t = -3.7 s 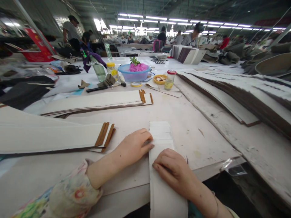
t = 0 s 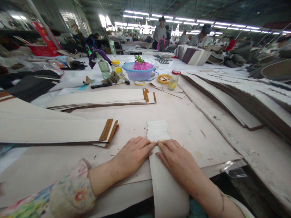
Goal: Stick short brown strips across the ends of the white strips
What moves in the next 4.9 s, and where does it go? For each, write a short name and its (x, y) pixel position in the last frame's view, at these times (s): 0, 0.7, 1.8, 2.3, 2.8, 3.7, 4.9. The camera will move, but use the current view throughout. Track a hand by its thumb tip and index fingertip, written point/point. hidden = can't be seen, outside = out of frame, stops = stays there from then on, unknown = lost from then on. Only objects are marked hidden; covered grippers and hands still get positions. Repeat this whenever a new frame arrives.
left hand: (152, 153)/(157, 145) (144, 134)/(145, 135) (157, 130)/(157, 134) (163, 141)/(172, 132) (166, 141)/(170, 139) (166, 145)/(171, 147) (154, 150)/(153, 144)
right hand: (158, 153)/(157, 144) (161, 154)/(158, 144) (164, 153)/(159, 144) (164, 156)/(158, 149) (165, 160)/(158, 153) (165, 154)/(162, 153) (161, 149)/(157, 143)

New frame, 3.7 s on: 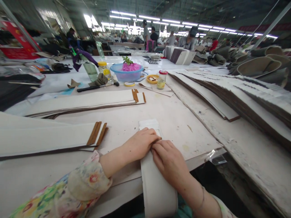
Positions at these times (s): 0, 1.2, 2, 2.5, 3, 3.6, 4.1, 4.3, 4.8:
left hand: (155, 142)/(160, 144) (143, 149)/(143, 143) (134, 140)/(136, 140) (142, 135)/(140, 138) (156, 135)/(163, 124) (154, 135)/(158, 133) (156, 139)/(158, 140) (156, 139)/(157, 140) (144, 139)/(147, 135)
right hand: (155, 151)/(152, 151) (150, 147)/(146, 142) (148, 151)/(143, 145) (150, 149)/(145, 144) (150, 149)/(146, 146) (153, 148)/(150, 146) (156, 147)/(152, 147) (155, 147)/(152, 147) (151, 139)/(150, 129)

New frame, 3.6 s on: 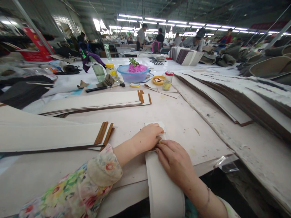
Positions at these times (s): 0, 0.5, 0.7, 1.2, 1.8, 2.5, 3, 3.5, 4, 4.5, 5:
left hand: (159, 137)/(164, 135) (162, 142)/(163, 142) (162, 141)/(163, 142) (150, 141)/(152, 137) (151, 141)/(152, 142) (147, 143)/(148, 143) (140, 148)/(147, 144) (148, 133)/(144, 135) (158, 129)/(158, 127) (159, 134)/(163, 133) (161, 135)/(163, 137)
right hand: (160, 150)/(156, 148) (162, 150)/(158, 149) (161, 149)/(158, 149) (157, 141)/(156, 131) (154, 141)/(156, 144) (154, 143)/(150, 142) (156, 143)/(158, 145) (158, 146)/(156, 140) (159, 146)/(156, 143) stops

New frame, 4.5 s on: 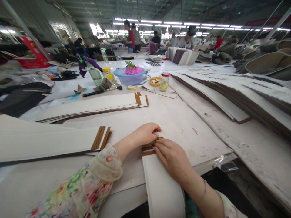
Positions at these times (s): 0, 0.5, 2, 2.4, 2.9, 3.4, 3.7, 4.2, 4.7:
left hand: (156, 136)/(161, 134) (158, 137)/(161, 139) (148, 144)/(148, 140) (148, 145)/(145, 143) (140, 149)/(144, 145) (137, 138)/(140, 139) (140, 136)/(143, 136) (150, 131)/(150, 128) (156, 135)/(160, 131)
right hand: (156, 148)/(153, 145) (156, 148)/(152, 147) (153, 142)/(151, 139) (155, 143)/(147, 140) (158, 143)/(153, 143) (161, 141)/(158, 140) (156, 141)/(154, 139) (158, 142)/(155, 139) (158, 143)/(156, 144)

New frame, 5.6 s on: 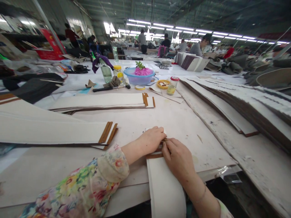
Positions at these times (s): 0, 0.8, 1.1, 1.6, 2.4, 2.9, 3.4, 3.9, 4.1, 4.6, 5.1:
left hand: (162, 140)/(165, 142) (156, 140)/(155, 140) (154, 140)/(154, 141) (148, 142)/(149, 142) (151, 132)/(151, 133) (158, 131)/(163, 126) (160, 133)/(165, 133) (162, 134)/(163, 138) (161, 136)/(162, 138) (153, 138)/(154, 132) (153, 137)/(151, 138)
right hand: (166, 144)/(164, 149) (161, 141)/(156, 138) (161, 141)/(157, 142) (159, 144)/(151, 140) (162, 144)/(154, 140) (163, 144)/(154, 141) (166, 143)/(160, 141) (167, 142)/(164, 142) (165, 139)/(164, 140) (160, 137)/(156, 130) (158, 137)/(155, 138)

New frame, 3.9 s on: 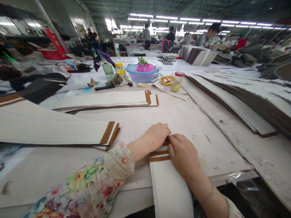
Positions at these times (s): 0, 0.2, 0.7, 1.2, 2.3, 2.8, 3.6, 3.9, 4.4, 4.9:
left hand: (166, 135)/(167, 138) (165, 137)/(166, 139) (156, 139)/(157, 133) (156, 138)/(155, 139) (161, 124)/(155, 128) (162, 129)/(156, 131) (163, 132)/(166, 133) (164, 133)/(165, 137) (155, 136)/(157, 131) (154, 136)/(155, 132)
right hand: (172, 144)/(168, 144) (169, 140)/(168, 141) (164, 138)/(160, 130) (161, 138)/(159, 138) (162, 140)/(157, 139) (162, 139)/(158, 140) (163, 140)/(160, 142) (165, 140)/(162, 143) (161, 137)/(162, 139) (158, 135)/(155, 131)

